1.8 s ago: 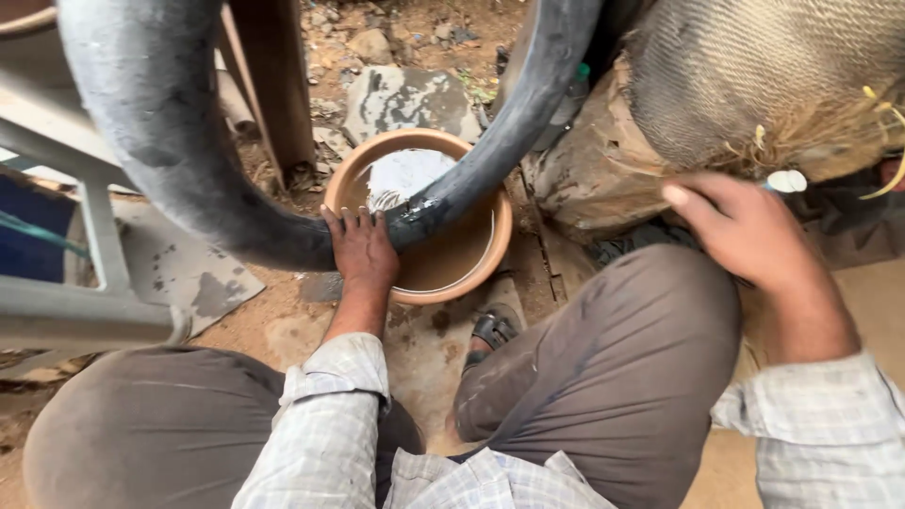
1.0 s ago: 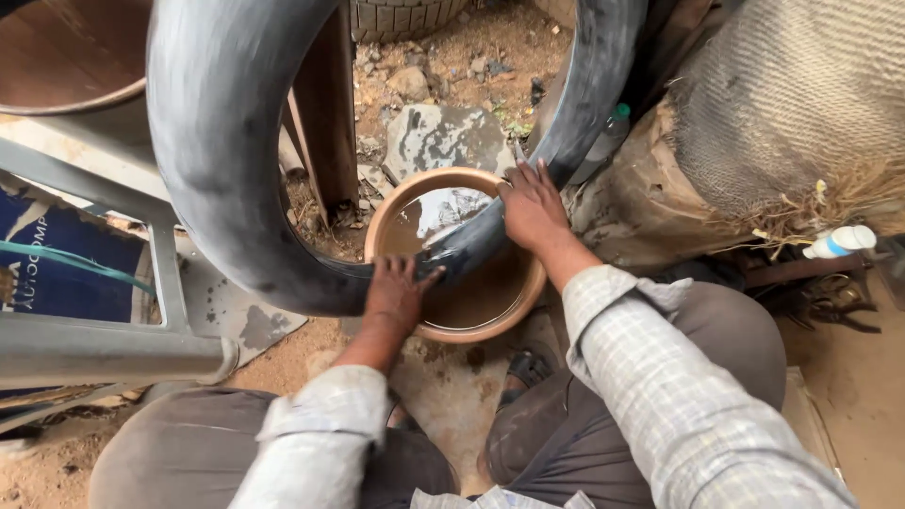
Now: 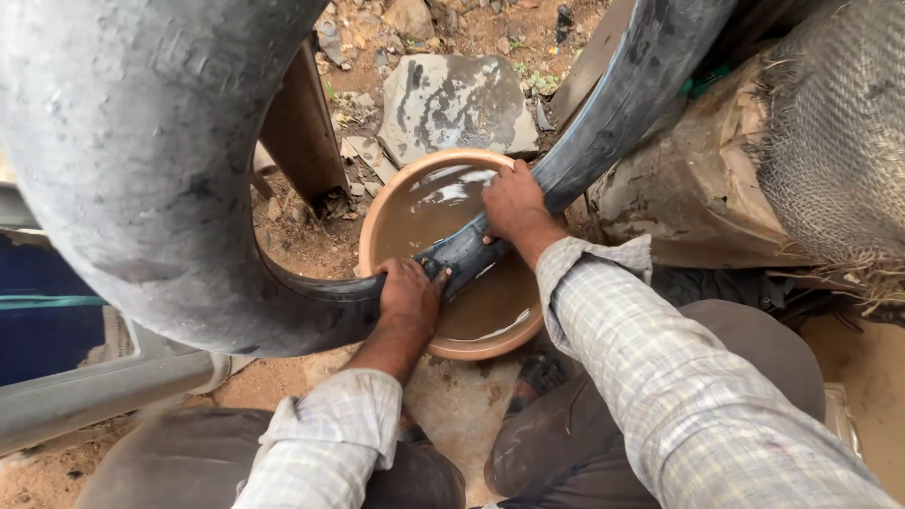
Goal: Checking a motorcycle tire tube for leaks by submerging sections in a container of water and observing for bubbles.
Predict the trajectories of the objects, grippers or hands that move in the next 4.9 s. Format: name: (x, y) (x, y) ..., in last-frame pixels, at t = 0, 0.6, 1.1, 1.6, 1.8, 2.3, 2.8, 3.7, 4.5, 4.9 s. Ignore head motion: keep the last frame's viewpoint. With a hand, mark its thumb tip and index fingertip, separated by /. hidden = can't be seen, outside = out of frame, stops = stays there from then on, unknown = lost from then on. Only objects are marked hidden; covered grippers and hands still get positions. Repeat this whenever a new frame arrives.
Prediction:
inflated black rubber inner tube: (464, 252) (465, 244) (461, 248) (462, 258) (456, 253) (488, 256) (442, 271) (431, 285) (459, 249) (461, 255)
left hand: (428, 296)/(446, 267) (438, 285)/(451, 260) (436, 292)/(447, 262) (437, 292)/(449, 264) (432, 298)/(445, 269) (412, 319)/(424, 289) (388, 326)/(393, 281) (377, 315)/(350, 298) (407, 296)/(404, 253) (413, 292)/(410, 248)
right hand: (489, 239)/(495, 199) (495, 199)/(500, 186) (493, 208)/(501, 194) (486, 222)/(489, 216) (484, 232)/(476, 224) (426, 330)/(424, 258) (495, 237)/(479, 202) (500, 267)/(470, 233) (533, 219)/(534, 186) (493, 255)/(484, 263)

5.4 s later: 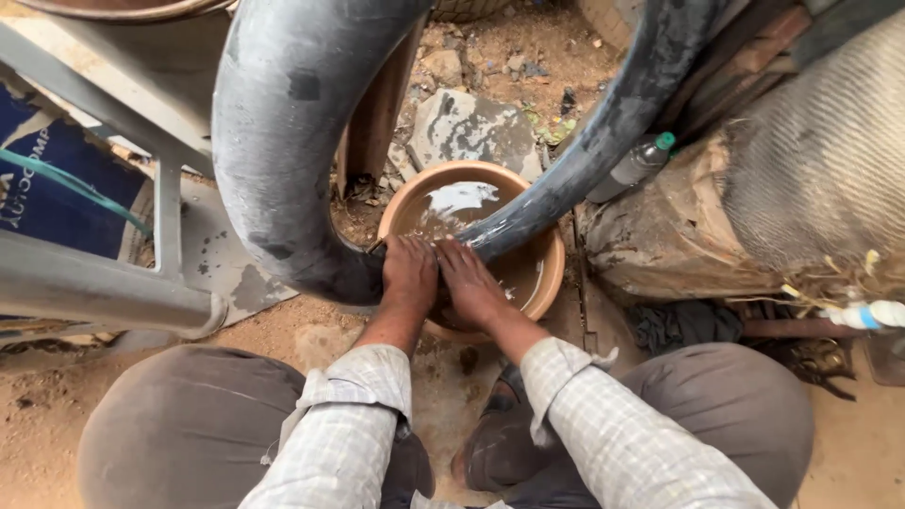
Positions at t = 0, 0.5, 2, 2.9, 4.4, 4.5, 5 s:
inflated black rubber inner tube: (495, 236) (473, 256) (466, 262) (449, 261) (459, 261) (468, 257) (473, 258)
left hand: (427, 271)/(420, 238) (423, 282)/(420, 250) (424, 279)/(419, 251) (406, 274)/(398, 244) (418, 276)/(408, 246) stops
right hand: (455, 289)/(438, 244) (512, 258)/(494, 228) (507, 273)/(473, 231) (500, 264)/(489, 229) (490, 248)/(493, 255) (517, 237)/(518, 244) (550, 195)/(552, 193)

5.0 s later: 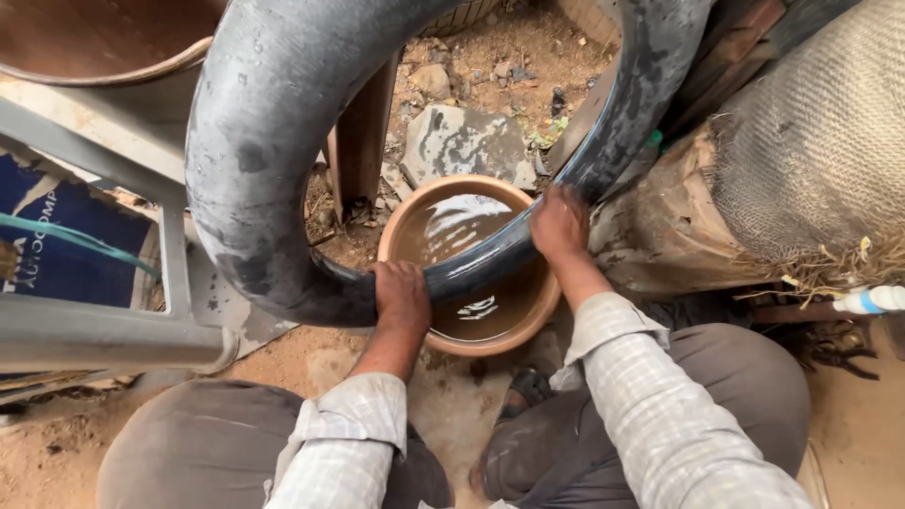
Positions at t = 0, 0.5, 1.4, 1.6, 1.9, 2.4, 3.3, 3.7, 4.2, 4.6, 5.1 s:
inflated black rubber inner tube: (472, 269) (467, 271) (492, 264) (481, 258) (496, 268) (499, 272) (533, 261) (510, 273) (463, 280) (484, 273) (478, 270)
left hand: (418, 292)/(406, 266) (419, 294)/(407, 267) (407, 288)/(384, 255) (403, 288)/(391, 280) (427, 287)/(417, 264) (436, 292)/(430, 269) (431, 289)/(417, 272) (436, 286)/(425, 276) (420, 280)/(414, 268) (422, 285)/(412, 264) (417, 280)/(407, 255)
right hand: (542, 200)/(545, 197) (530, 264)/(501, 229) (457, 307)/(444, 258) (453, 276)/(445, 271) (519, 295)/(520, 296) (500, 284)/(494, 294) (494, 280)/(493, 254) (570, 234)/(562, 199) (503, 317)/(488, 279) (467, 330)/(460, 288) (533, 268)/(524, 233)

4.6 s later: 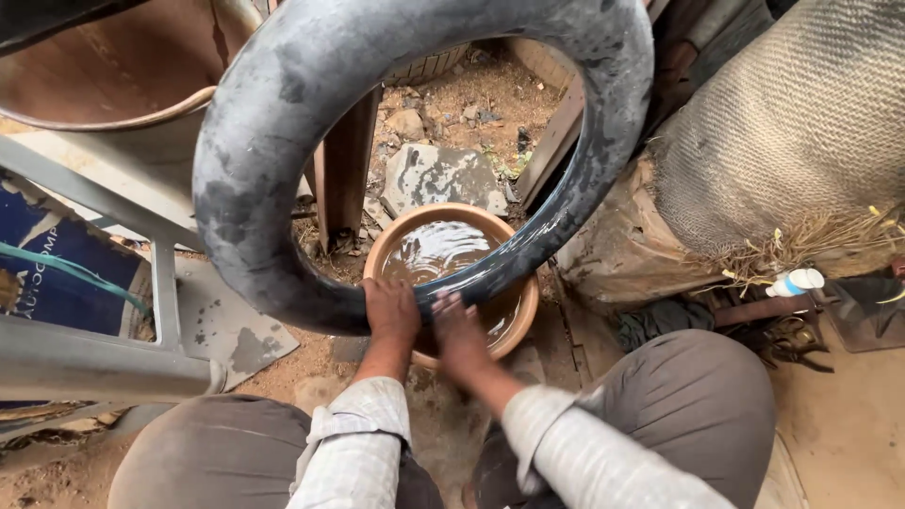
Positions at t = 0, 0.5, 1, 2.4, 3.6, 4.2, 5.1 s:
inflated black rubber inner tube: (467, 286) (461, 284) (415, 309) (427, 289) (424, 296) (437, 285) (471, 297)
left hand: (410, 301)/(399, 283) (405, 296)/(394, 274) (304, 216)/(288, 237) (290, 229)/(181, 197) (301, 212)/(184, 175) (306, 226)/(185, 197) (365, 279)/(355, 218)
right hand: (455, 341)/(445, 302) (510, 279)/(500, 248) (449, 322)/(442, 278) (285, 312)/(294, 241) (503, 280)/(503, 244) (538, 269)/(526, 237) (395, 355)/(396, 338)

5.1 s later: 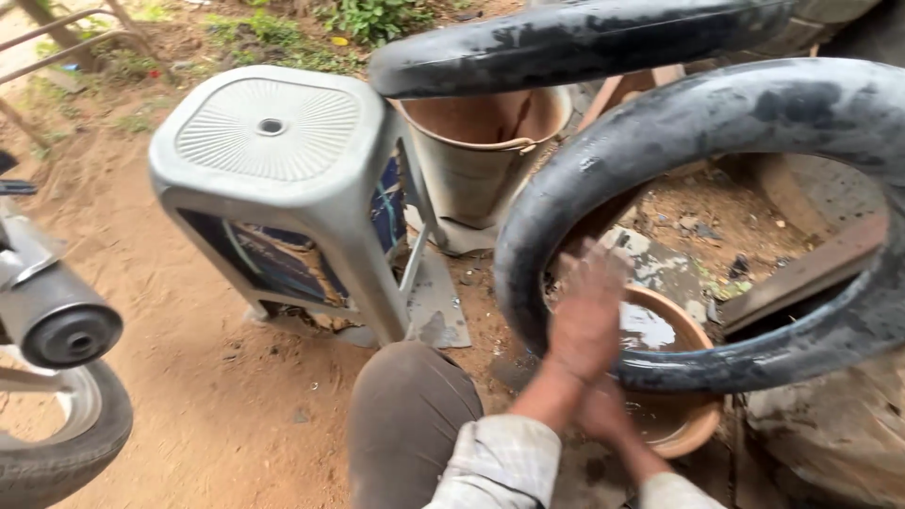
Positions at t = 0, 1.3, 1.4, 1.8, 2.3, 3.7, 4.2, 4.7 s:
inflated black rubber inner tube: (658, 370) (619, 362) (642, 364) (661, 356) (653, 356) (633, 348) (630, 355) (618, 351)
left hand: (601, 304)/(621, 253) (581, 359)/(585, 332) (581, 358)/(585, 331) (584, 350)/(583, 326) (588, 349)/(596, 324) (581, 349)/(590, 321) (582, 352)/(586, 329) (582, 353)/(584, 328)
right hand: (561, 383)/(564, 370) (675, 382)/(660, 349) (741, 366)/(736, 327) (577, 384)/(603, 343) (622, 391)/(631, 356) (620, 366)/(616, 371) (692, 392)/(683, 350) (666, 389)/(647, 346)

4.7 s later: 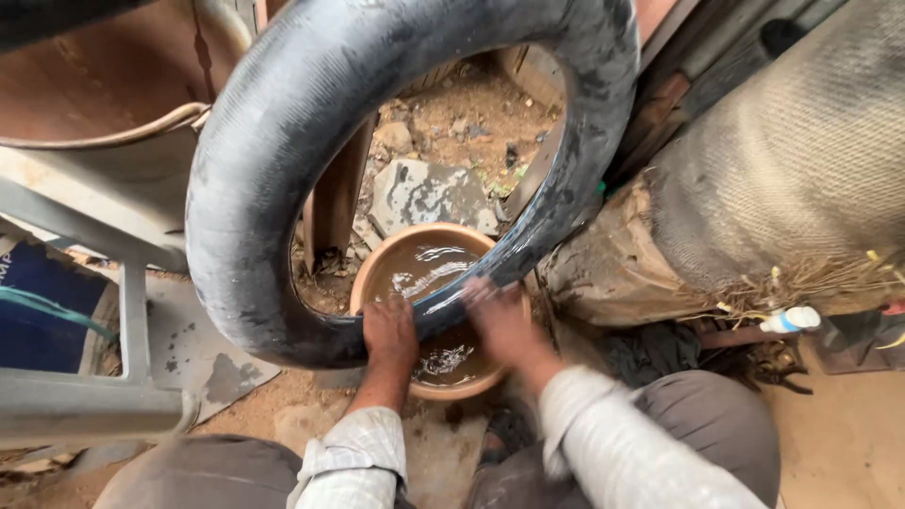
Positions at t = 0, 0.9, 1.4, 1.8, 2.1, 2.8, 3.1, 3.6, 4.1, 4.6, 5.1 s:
inflated black rubber inner tube: (441, 308) (459, 298) (462, 316) (447, 308) (447, 301) (455, 301) (448, 302) (449, 305) (445, 305) (450, 304) (459, 306)
left hand: (408, 328)/(403, 300) (407, 327)/(401, 296) (393, 319)/(372, 292) (394, 316)/(387, 293) (390, 309)/(384, 304) (396, 311)/(387, 301) (396, 314)/(394, 299) (397, 313)/(399, 306) (394, 323)/(394, 312) stops
right hand: (494, 323)/(464, 290) (533, 279)/(530, 239) (479, 343)/(479, 319) (475, 322)/(470, 324) (447, 311)/(441, 324) (414, 348)/(417, 349) (492, 304)/(494, 305) (461, 347)/(459, 346) (462, 333)/(466, 334) (435, 332)/(440, 335) (552, 228)/(560, 233)

